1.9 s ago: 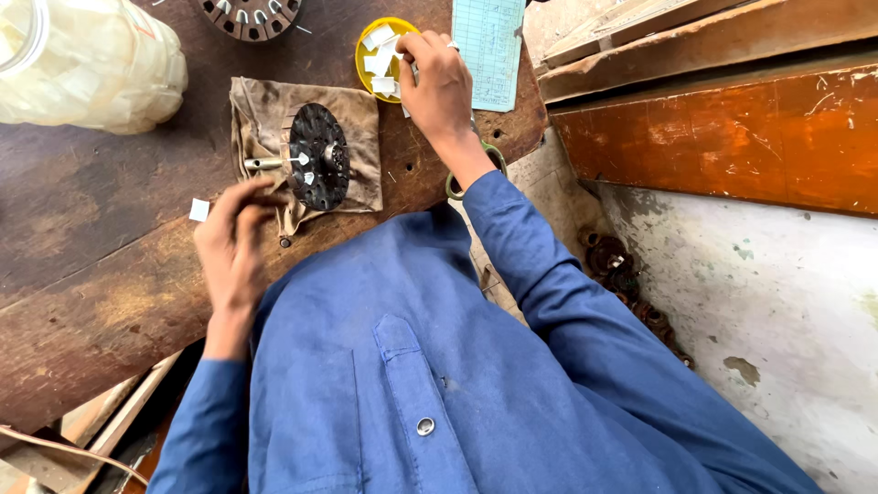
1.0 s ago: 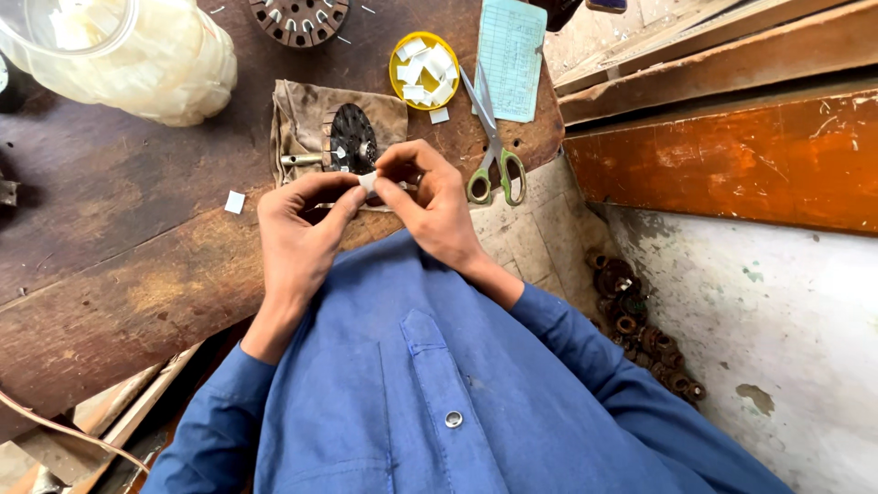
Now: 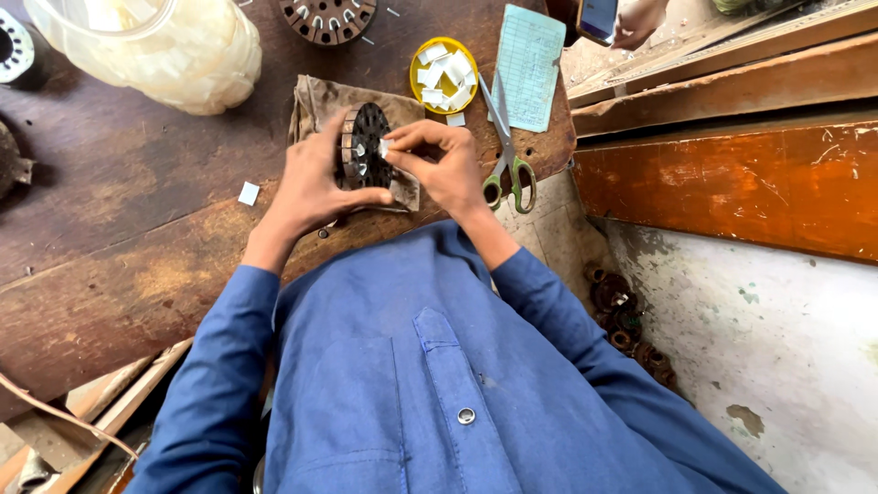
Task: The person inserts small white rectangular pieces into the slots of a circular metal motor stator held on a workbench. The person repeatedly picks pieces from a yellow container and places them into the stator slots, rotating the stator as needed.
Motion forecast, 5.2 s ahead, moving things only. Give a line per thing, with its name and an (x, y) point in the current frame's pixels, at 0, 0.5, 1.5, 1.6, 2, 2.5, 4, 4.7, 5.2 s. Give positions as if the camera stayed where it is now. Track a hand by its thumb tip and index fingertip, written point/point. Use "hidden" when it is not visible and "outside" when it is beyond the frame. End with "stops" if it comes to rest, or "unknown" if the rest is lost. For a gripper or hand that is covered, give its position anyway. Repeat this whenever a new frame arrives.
black slotted motor stator with shaft: (364, 147) (367, 149) (351, 165) (355, 165) (352, 167) (350, 164) (348, 176) (343, 179) (348, 184)
small white rectangular piece: (384, 147) (375, 129) (347, 167) (351, 169) (352, 161) (360, 152) (352, 171) hidden hidden
small white rectangular piece: (248, 193) (248, 193) (248, 193) (248, 193) (248, 193) (255, 200) hidden hidden (355, 190)
left hand: (390, 199)/(347, 104) (391, 205)/(357, 101) (395, 221)/(349, 127) (394, 222)/(351, 130) (390, 217)/(347, 131) (270, 191)/(251, 173) (336, 194)/(337, 171) (340, 182)/(341, 164) (347, 167)/(354, 159)
right hand: (390, 157)/(390, 149) (379, 135)/(382, 127) (365, 172)/(356, 168) (369, 177)/(358, 172) (363, 170)/(358, 157) (368, 162)/(368, 146) (359, 178)/(358, 170) (355, 169)/(363, 162) (369, 172)/(378, 149)

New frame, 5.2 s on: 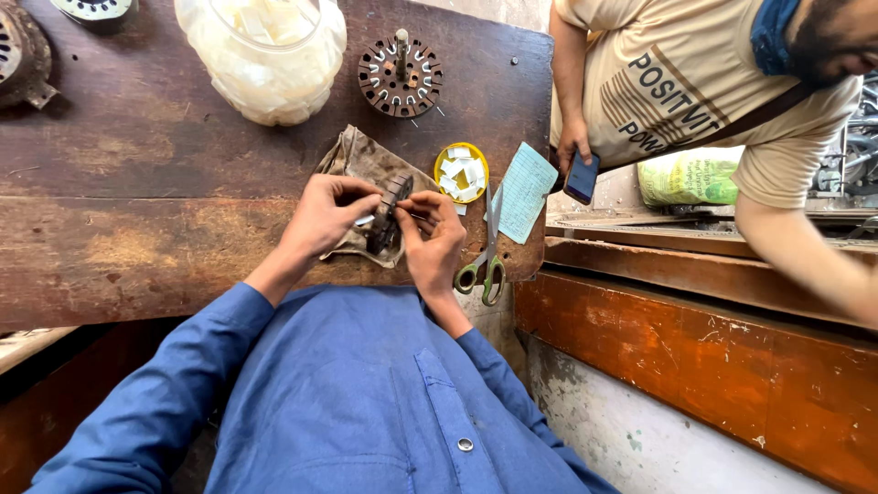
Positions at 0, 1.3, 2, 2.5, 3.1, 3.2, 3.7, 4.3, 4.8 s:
black slotted motor stator with shaft: (390, 214) (418, 217) (417, 207) (443, 188) (443, 188) (443, 188) (427, 203) (418, 197) (416, 198)
small white rectangular piece: (364, 220) hidden (391, 194) (430, 190) (429, 208) (429, 212) (434, 242) (438, 194) (435, 187)
left hand: (377, 199)/(383, 195) (413, 214)/(415, 206) (380, 192)/(385, 183) (408, 182)/(420, 158) (391, 204)/(393, 201) (394, 208)/(396, 206) (403, 248)/(403, 165) (410, 227)/(408, 170) (398, 244)/(412, 167)
right hand: (399, 211)/(414, 195) (433, 223)/(443, 213) (409, 211)/(416, 203) (413, 201)/(425, 187) (415, 235)/(417, 216) (420, 231)/(418, 217) (426, 249)/(427, 244) (424, 196)/(427, 190) (425, 189)/(427, 187)

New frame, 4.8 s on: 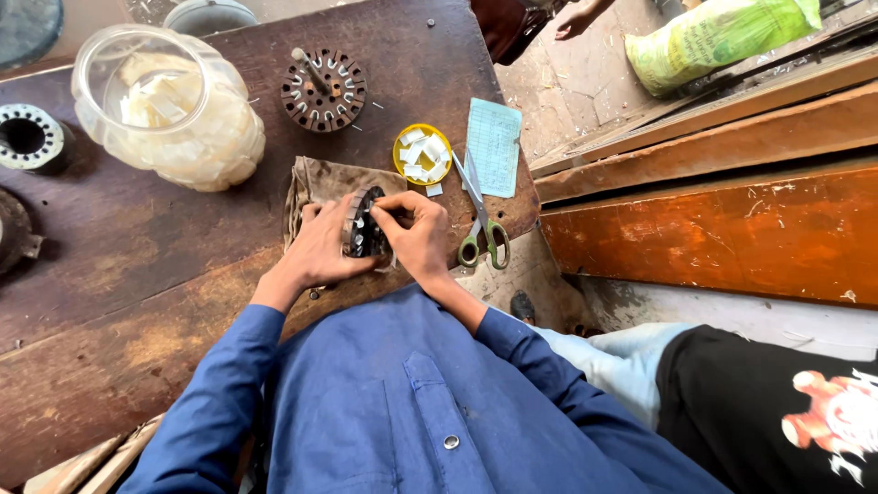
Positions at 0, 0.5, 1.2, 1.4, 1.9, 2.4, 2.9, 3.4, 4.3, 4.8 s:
black slotted motor stator with shaft: (362, 224) (354, 206) (351, 214) (354, 221) (351, 219) (354, 218) (352, 212) (358, 202) stops
small white rectangular piece: hidden hidden hidden hidden hidden hidden hidden (419, 154) (374, 218) (367, 233)
left hand: (376, 268)/(361, 190) (377, 249)/(342, 178) (382, 257)/(346, 182) (383, 266)/(348, 188) (348, 237)/(342, 212) (348, 242)/(343, 216) (347, 242)/(344, 214) (344, 238)/(336, 211) (367, 222)/(375, 224) (364, 239)/(376, 220)
right hand: (375, 208)/(378, 205) (360, 200)/(362, 193) (360, 216)/(359, 206) (359, 219)/(362, 206) (366, 221)/(373, 212) (363, 219)/(371, 218) (364, 224)/(369, 221) (413, 161)/(423, 144) (395, 231)/(388, 226) (375, 248)/(371, 233)

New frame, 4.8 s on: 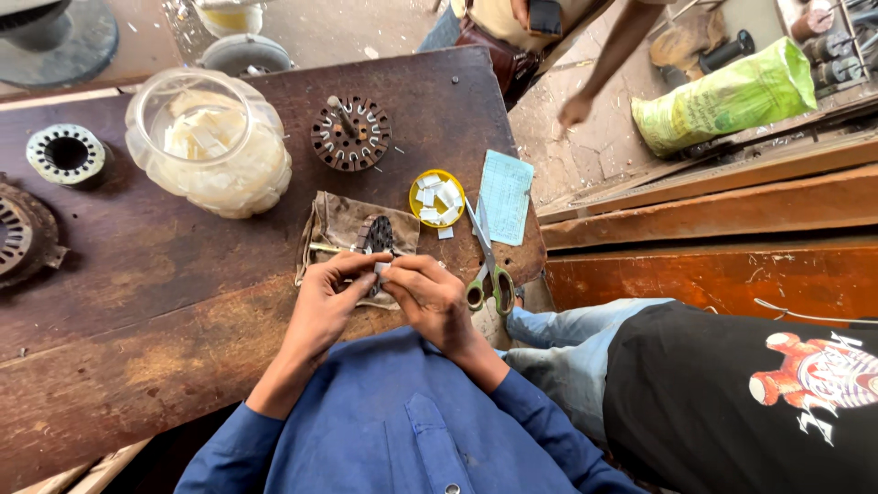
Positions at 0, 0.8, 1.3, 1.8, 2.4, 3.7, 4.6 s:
black slotted motor stator with shaft: (379, 240) (375, 236) (371, 245) (372, 255) (369, 247) (387, 264) (387, 264)
small white rectangular piece: (380, 269) (388, 233) (378, 230) (371, 249) (370, 243) (382, 288) (364, 290)
left hand: (376, 274)/(389, 256) (378, 254)/(357, 211) (383, 287)/(372, 228) (382, 292)/(366, 220) (381, 291)/(362, 220) (373, 293)/(371, 288) (356, 286)/(358, 280)
right hand: (387, 284)/(384, 269) (395, 246)/(394, 241) (382, 235)/(385, 231) (375, 252)/(378, 245) (375, 251)/(377, 244) (394, 305)/(389, 294) (397, 310)/(389, 304)

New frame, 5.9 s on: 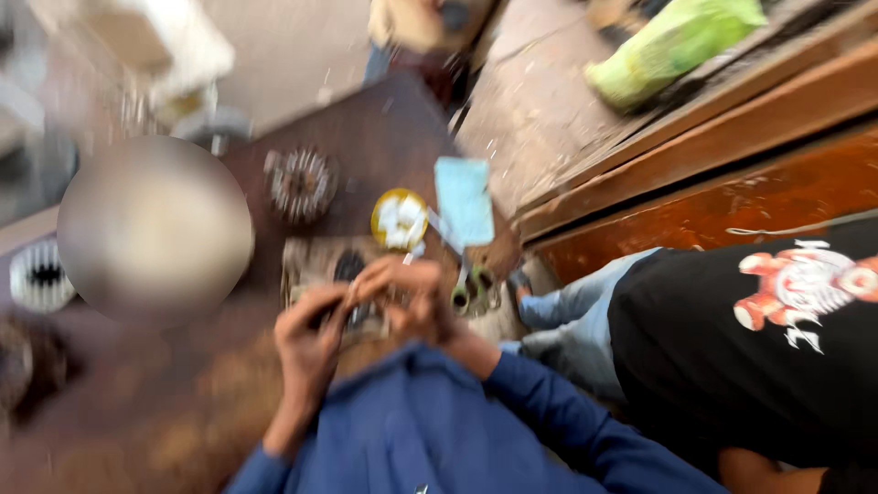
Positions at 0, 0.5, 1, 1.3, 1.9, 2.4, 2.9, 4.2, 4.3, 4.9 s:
black slotted motor stator with shaft: (351, 277) (351, 277) (351, 277) (351, 277) (351, 277) (334, 282) (332, 282) (335, 281) (336, 281) (360, 280)
small white rectangular piece: hidden (350, 283) (342, 290) (345, 290) (349, 290) (335, 270) (330, 278) hidden hidden hidden
left hand: (347, 307)/(347, 299) (326, 299)/(331, 287) (337, 295)/(346, 298) (330, 291)/(338, 302) (323, 299)/(329, 289) (337, 302)/(324, 277) (336, 303)/(326, 281) (338, 303)/(325, 274) (338, 302)/(326, 273) (380, 308)/(352, 275)
right hand: (371, 300)/(365, 297) (359, 289)/(355, 284) (352, 300)/(343, 298) (348, 307)/(336, 307) (358, 299)/(354, 292) (340, 275)/(338, 269) (338, 286)/(333, 283) (339, 277)/(340, 272) (340, 275)/(341, 268) (383, 278)/(384, 271)

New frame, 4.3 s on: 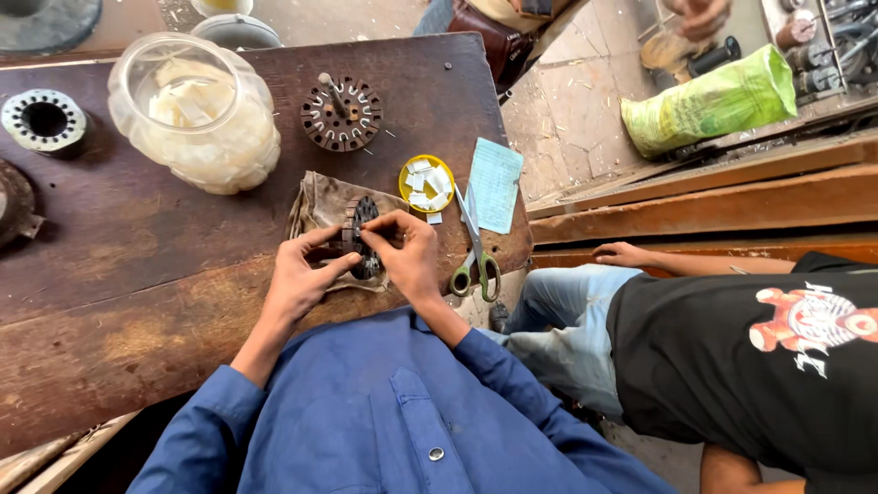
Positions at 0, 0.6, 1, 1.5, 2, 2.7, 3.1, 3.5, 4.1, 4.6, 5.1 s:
black slotted motor stator with shaft: (359, 237) (382, 242) (375, 247) (358, 241) (358, 241) (358, 241) (361, 243) (360, 244) (362, 243) stops
small white rectangular piece: hidden hidden hidden (414, 187) (420, 229) (367, 271) (333, 244) (332, 242) (343, 247) (349, 245) (356, 262)
left hand: (356, 259)/(348, 228) (399, 273)/(378, 235) (383, 271)/(369, 234) (317, 274)/(317, 261) (304, 274)/(289, 297) (358, 275)/(361, 276) (328, 253)/(330, 251) (326, 249)/(327, 248) (335, 255)/(332, 251) (338, 254)/(340, 246) (350, 266)/(350, 266)
right hand: (366, 232)/(367, 226) (404, 246)/(407, 239) (411, 229)/(411, 221) (410, 186)/(424, 182) (417, 239)/(420, 228) (375, 274)/(368, 261) (369, 273)/(355, 241) (370, 272)/(357, 244) (366, 275)/(356, 243) (374, 262)/(378, 229) (368, 276)/(366, 259)

